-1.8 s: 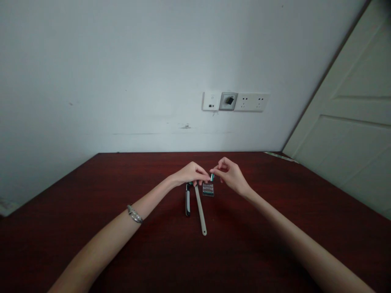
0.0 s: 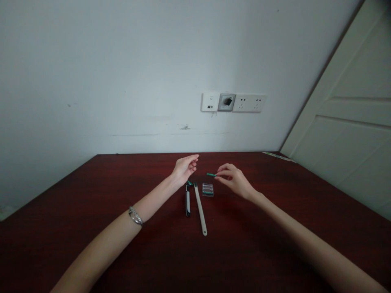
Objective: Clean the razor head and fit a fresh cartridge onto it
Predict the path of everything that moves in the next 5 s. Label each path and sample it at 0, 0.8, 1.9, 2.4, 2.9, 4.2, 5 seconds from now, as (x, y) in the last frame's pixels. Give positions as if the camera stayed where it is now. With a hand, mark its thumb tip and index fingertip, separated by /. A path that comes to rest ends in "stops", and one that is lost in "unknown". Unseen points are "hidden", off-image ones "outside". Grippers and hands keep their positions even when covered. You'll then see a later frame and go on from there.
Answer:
black and silver razor: (188, 199) (188, 199) (188, 199) (188, 201) (188, 201) (224, 176) (259, 188)
green razor cartridge: (211, 174) (209, 190) (208, 191) (208, 191) (208, 191) hidden hidden
left hand: (199, 157)/(199, 157) (191, 152)/(190, 153) (184, 174)/(183, 175) (191, 195)/(184, 199) (192, 196)/(184, 197) (217, 171)/(210, 177) (194, 193)/(192, 194)
right hand: (217, 177)/(215, 178) (213, 191)/(213, 191) (212, 197)/(205, 180) (216, 192)/(211, 182) (214, 200)/(210, 195) (225, 184)/(231, 192) (259, 193)/(269, 201)

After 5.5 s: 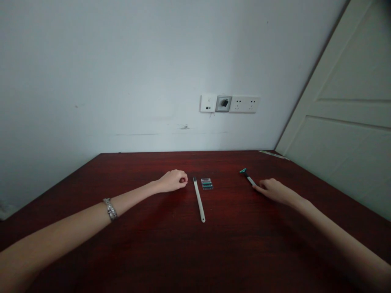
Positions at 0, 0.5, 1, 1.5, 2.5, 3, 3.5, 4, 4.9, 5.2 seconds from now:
long white cleaning brush: (199, 199) (199, 199) (198, 199) (231, 182) (266, 187) stops
clear cartridge case: (207, 184) (207, 184) (207, 184) (207, 184) (208, 184) (212, 183) (230, 188) (246, 180) (270, 179) (271, 179)
left hand: (184, 183)/(185, 185) (187, 170)/(187, 172) (193, 162)/(193, 163) (200, 162)/(196, 164) (206, 192)/(203, 180) (211, 189)/(209, 179) (229, 198)/(224, 185) (231, 191)/(227, 177) (207, 176)/(205, 172) (202, 175)/(200, 171)
right hand: (253, 186)/(263, 194) (229, 193)/(237, 196) (196, 200)/(201, 202) (233, 186)/(238, 191) (265, 188)/(271, 194) (258, 185)/(260, 184) (236, 199)/(231, 185) (252, 189)/(246, 177) (278, 185)/(268, 174) (274, 177)/(267, 166)

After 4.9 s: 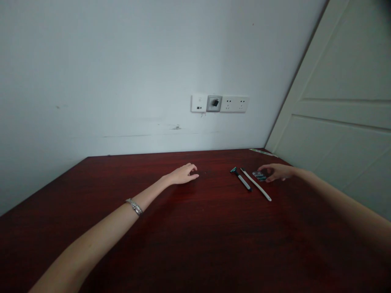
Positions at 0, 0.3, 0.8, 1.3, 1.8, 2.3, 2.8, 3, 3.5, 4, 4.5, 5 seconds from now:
black and silver razor: (241, 179) (241, 179) (241, 179) (241, 179) (241, 179) (241, 179) (241, 179) (241, 179) (243, 180) (243, 180) (233, 172) (217, 176)
left hand: (199, 176)/(197, 172) (194, 176)/(193, 172) (171, 170)/(170, 166) (164, 173)/(163, 168) (163, 173)/(162, 168) unknown
right hand: (267, 182)/(258, 172) (263, 174)/(257, 164) (206, 170)/(203, 156) (196, 174)/(196, 170) (197, 174)/(196, 170) (198, 175)/(196, 170) (198, 174)/(196, 170) (207, 169)/(204, 167) (241, 179)/(248, 182) (243, 182)/(247, 183) (233, 176)/(238, 180) (217, 181)/(220, 182)

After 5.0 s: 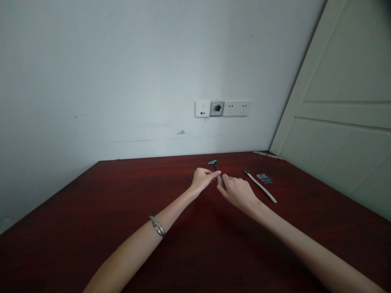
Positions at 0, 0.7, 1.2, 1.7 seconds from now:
black and silver razor: (218, 174) (211, 174) (191, 172) (177, 183)
left hand: (220, 171)/(217, 180) (213, 169)/(212, 177) (194, 168)/(190, 175) (179, 179)/(175, 183)
right hand: (220, 182)/(224, 183) (219, 180)/(224, 183) (254, 177)/(260, 180) (257, 183)/(263, 186)

